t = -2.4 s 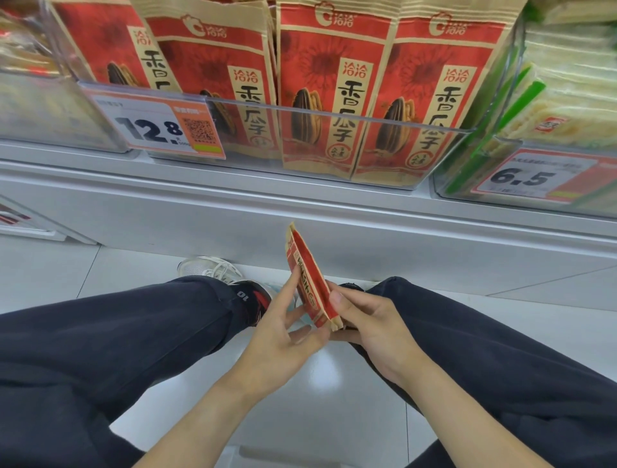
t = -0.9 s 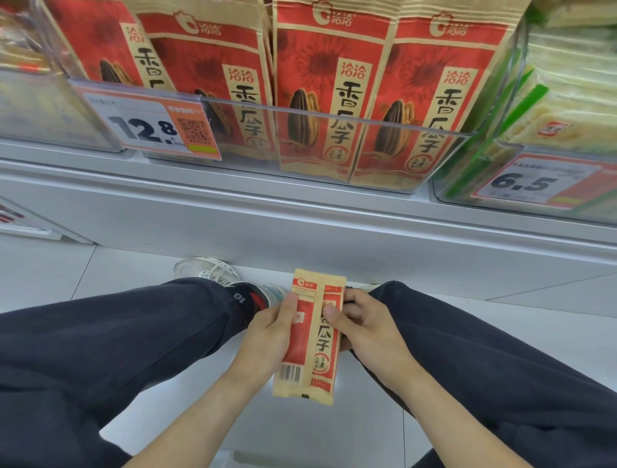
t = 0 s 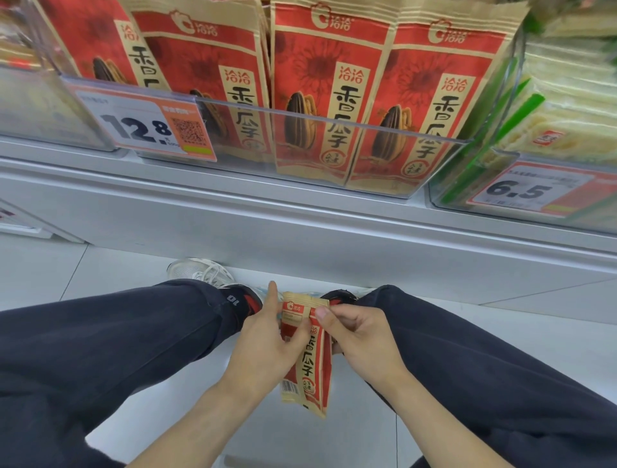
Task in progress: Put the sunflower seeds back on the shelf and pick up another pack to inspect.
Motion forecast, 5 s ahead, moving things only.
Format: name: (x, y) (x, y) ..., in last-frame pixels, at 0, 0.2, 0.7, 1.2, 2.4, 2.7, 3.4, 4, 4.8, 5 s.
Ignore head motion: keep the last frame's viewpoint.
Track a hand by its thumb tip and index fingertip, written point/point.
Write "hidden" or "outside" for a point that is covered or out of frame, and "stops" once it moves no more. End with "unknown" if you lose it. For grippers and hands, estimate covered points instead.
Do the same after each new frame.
red and tan sunflower seed pack: (306, 352) (306, 359) (320, 337) (313, 312) (322, 334) (316, 344) outside outside outside outside
left hand: (311, 313)/(273, 271) (303, 317)/(282, 283) (324, 331)/(324, 300) (321, 353)/(307, 280) (324, 349)/(325, 341) (326, 379)/(313, 320) (163, 31)/outside (143, 5)/outside (145, 30)/outside (144, 32)/outside
right hand: (321, 309)/(308, 314) (318, 311)/(306, 318) (348, 291)/(332, 300) (324, 315)/(326, 289) (319, 348)/(326, 305) (301, 363)/(311, 368) outside outside outside outside

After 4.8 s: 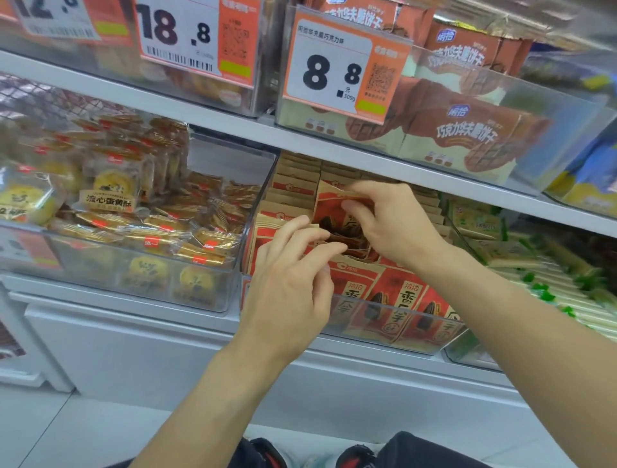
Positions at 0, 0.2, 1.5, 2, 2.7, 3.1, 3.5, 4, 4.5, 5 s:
red and tan sunflower seed pack: (340, 193) (340, 193) (340, 193) (346, 194) (430, 337) (373, 434) outside outside (351, 455) (350, 462)
left hand: (320, 265)/(338, 247) (318, 265)/(337, 248) (327, 262)/(335, 235) (325, 256)/(313, 206) (423, 288)/(425, 280) (357, 368)/(358, 397) (341, 447)/outside (328, 438)/(336, 456) (336, 465)/(335, 454) (338, 448)/(352, 458)
right hand: (346, 199)/(336, 196) (349, 205)/(336, 201) (333, 232)/(350, 185) (366, 228)/(350, 192) (460, 259)/(454, 304) (396, 400)/(369, 394) (386, 444)/outside outside outside/(360, 428) outside/(347, 447)

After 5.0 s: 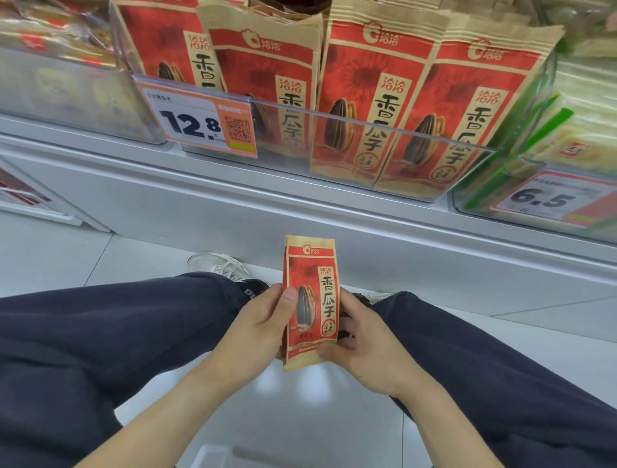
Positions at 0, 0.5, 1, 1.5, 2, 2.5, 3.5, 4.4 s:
red and tan sunflower seed pack: (310, 301) (312, 326) (313, 330) (327, 313) (324, 290) (330, 292) (315, 300) (311, 329)
left hand: (294, 288)/(313, 298) (299, 298)/(307, 307) (290, 290)/(294, 304) (336, 342)/(326, 293) (323, 345)/(329, 280) (329, 347)/(330, 278) (303, 304)/(315, 299) (322, 294)/(328, 284)
right hand: (317, 348)/(312, 289) (298, 314)/(304, 282) (309, 299)/(289, 302) (329, 288)/(320, 283) (320, 324)/(326, 263) (329, 327)/(325, 269) (337, 284)/(344, 270) (330, 289)/(321, 295)

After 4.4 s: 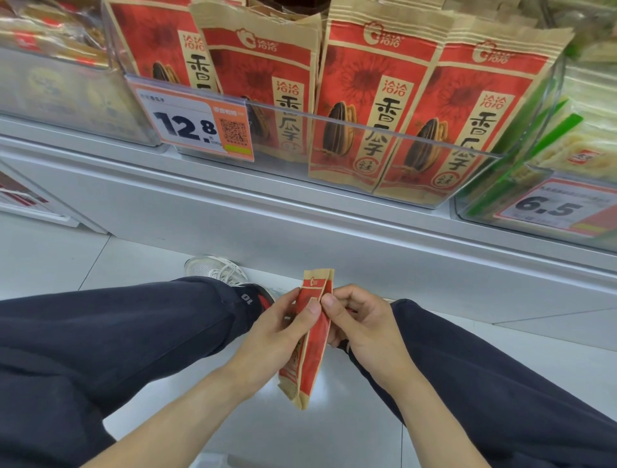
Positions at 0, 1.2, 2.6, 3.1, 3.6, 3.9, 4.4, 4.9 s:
red and tan sunflower seed pack: (308, 338) (291, 296) (315, 320) (301, 332) (299, 344) (302, 345) (321, 322) (312, 314)
left hand: (319, 302)/(327, 291) (286, 272)/(294, 265) (299, 291)/(319, 315) (308, 298)/(296, 269) (298, 296)/(292, 278) (303, 298)/(303, 290) (327, 347)/(318, 295) (316, 334)/(312, 302)
right hand: (328, 297)/(318, 303) (298, 324)/(295, 297) (328, 295)/(321, 290) (308, 308)/(296, 307) (317, 299)/(300, 321) (320, 296)/(303, 317) (343, 291)/(331, 297) (314, 322)/(324, 280)

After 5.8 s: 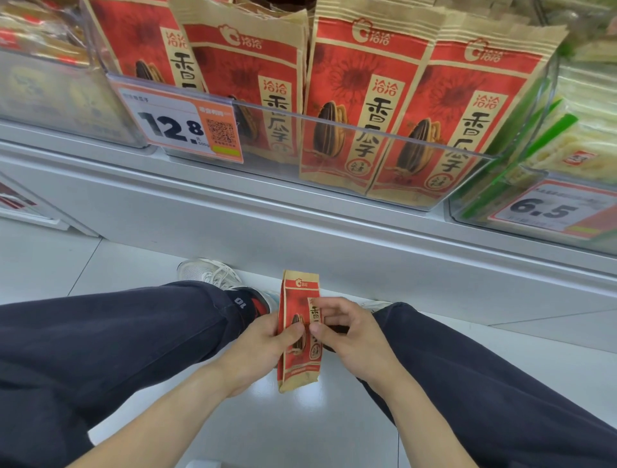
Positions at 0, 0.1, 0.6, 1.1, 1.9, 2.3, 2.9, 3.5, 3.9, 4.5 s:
red and tan sunflower seed pack: (300, 330) (303, 328) (310, 324) (318, 322) outside outside outside outside outside outside
left hand: (301, 321)/(313, 317) (300, 325)/(311, 316) (300, 313)/(300, 313) (318, 339)/(321, 319) (206, 33)/outside (215, 49)/outside (181, 67)/outside (194, 63)/outside (181, 72)/outside (171, 68)/outside
right hand: (310, 323)/(311, 302) (314, 321)/(325, 294) (320, 308)/(324, 304) (312, 321)/(346, 279) unknown

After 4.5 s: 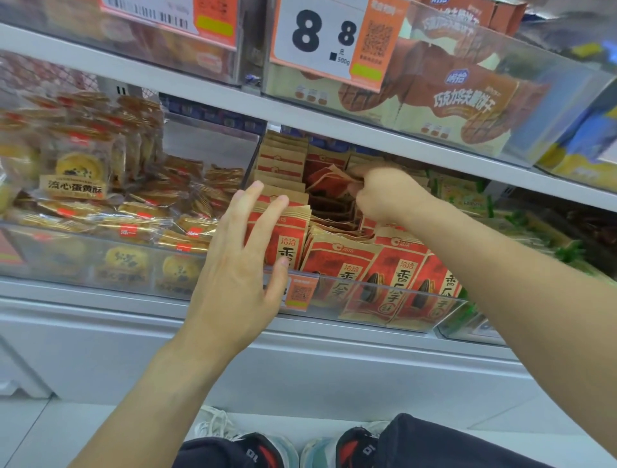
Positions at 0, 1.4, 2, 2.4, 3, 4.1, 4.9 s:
red and tan sunflower seed pack: (326, 159) (326, 163) (354, 167) (395, 213) (420, 409) outside (363, 432)
left hand: (282, 258)/(281, 199) (284, 256)/(283, 200) (285, 254)/(282, 200) (376, 251)/(343, 171) (406, 335)/(407, 362) (335, 446)/(343, 462) outside/(345, 436)
right hand: (355, 186)/(348, 178) (324, 176)/(332, 156) (346, 189)/(338, 177) (451, 237)/(436, 206) (454, 330)/(435, 340) (381, 442)/(366, 454) outside/(369, 425)

